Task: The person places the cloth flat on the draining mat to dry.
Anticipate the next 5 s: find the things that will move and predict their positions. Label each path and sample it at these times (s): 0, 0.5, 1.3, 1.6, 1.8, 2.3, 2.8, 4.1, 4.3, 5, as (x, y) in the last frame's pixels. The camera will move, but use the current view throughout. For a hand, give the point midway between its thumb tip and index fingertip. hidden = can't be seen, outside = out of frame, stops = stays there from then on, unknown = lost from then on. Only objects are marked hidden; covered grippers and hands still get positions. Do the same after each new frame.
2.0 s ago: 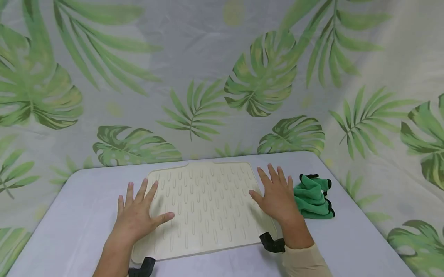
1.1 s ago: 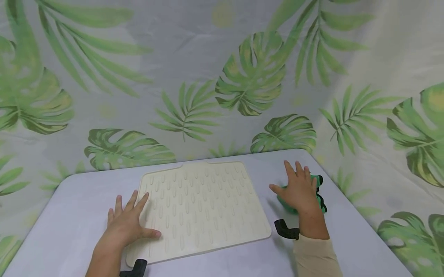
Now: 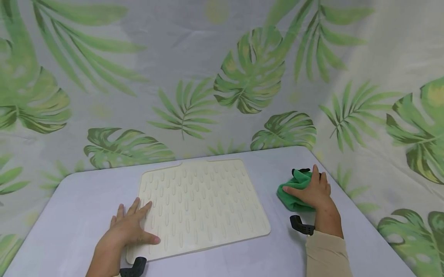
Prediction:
green cloth with black trim: (298, 190) (293, 189) (295, 188) (299, 184) (304, 179) (312, 168) (309, 166) (290, 162) (287, 162) (283, 163)
right hand: (303, 175) (290, 180) (295, 186) (303, 180) (308, 176) (315, 167) (311, 162) (292, 158) (290, 158) (285, 159)

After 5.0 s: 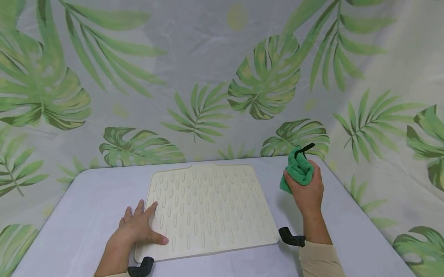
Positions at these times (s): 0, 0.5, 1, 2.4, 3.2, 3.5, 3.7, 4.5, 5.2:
green cloth with black trim: (298, 170) (295, 169) (290, 169) (281, 170) (275, 170) (270, 172) (267, 172) (257, 176) (244, 180)
right hand: (297, 166) (294, 166) (290, 166) (280, 167) (274, 167) (268, 169) (266, 170) (255, 174) (243, 179)

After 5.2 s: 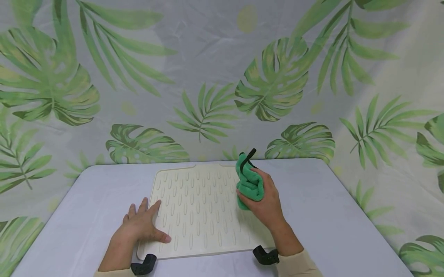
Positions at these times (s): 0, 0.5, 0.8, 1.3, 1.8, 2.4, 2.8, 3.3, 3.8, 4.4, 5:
green cloth with black trim: (249, 182) (239, 186) (235, 188) (227, 193) (218, 203) (214, 208) (214, 209) stops
right hand: (247, 180) (236, 185) (232, 187) (225, 193) (219, 203) (218, 206) (220, 205) (232, 193) (238, 199) (228, 201) (231, 203)

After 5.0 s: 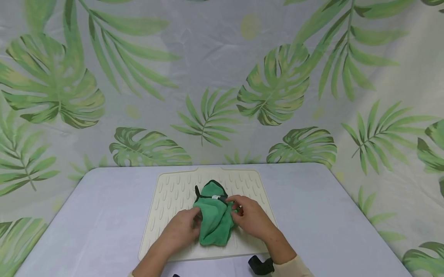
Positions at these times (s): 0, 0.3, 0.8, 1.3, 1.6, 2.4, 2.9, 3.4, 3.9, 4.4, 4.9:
left hand: (203, 222) (196, 218) (189, 215) (203, 218) (208, 219) (199, 221) (208, 215) (208, 214) (192, 206) (185, 199) (181, 202)
right hand: (233, 206) (241, 200) (239, 208) (215, 212) (214, 217) (236, 209) (228, 209) (222, 213) (240, 196) (250, 195) (247, 205)

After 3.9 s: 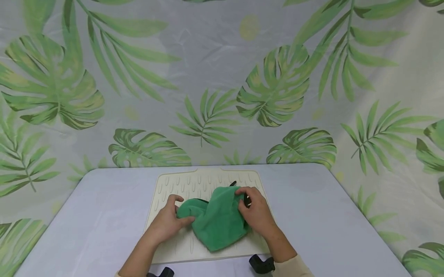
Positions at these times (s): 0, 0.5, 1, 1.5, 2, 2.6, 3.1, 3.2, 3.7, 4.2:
left hand: (192, 208) (185, 200) (181, 204) (180, 198) (178, 201) (180, 203) (176, 197) (177, 203) (180, 198) (187, 194)
right hand: (240, 197) (250, 196) (246, 205) (245, 207) (247, 205) (251, 201) (254, 197) (254, 203) (252, 205) (249, 194)

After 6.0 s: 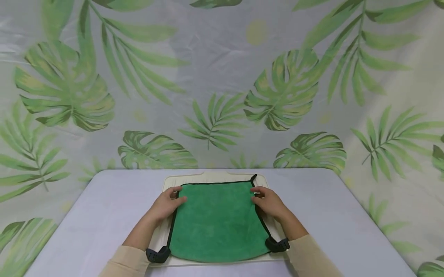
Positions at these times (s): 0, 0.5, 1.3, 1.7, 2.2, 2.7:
green cloth with black trim: (217, 220) (217, 217) (218, 211) (217, 207) (216, 214) (217, 215)
left hand: (188, 192) (186, 184) (188, 198) (186, 213) (183, 227) (181, 233)
right hand: (253, 194) (249, 185) (255, 197) (260, 214) (258, 227) (261, 231)

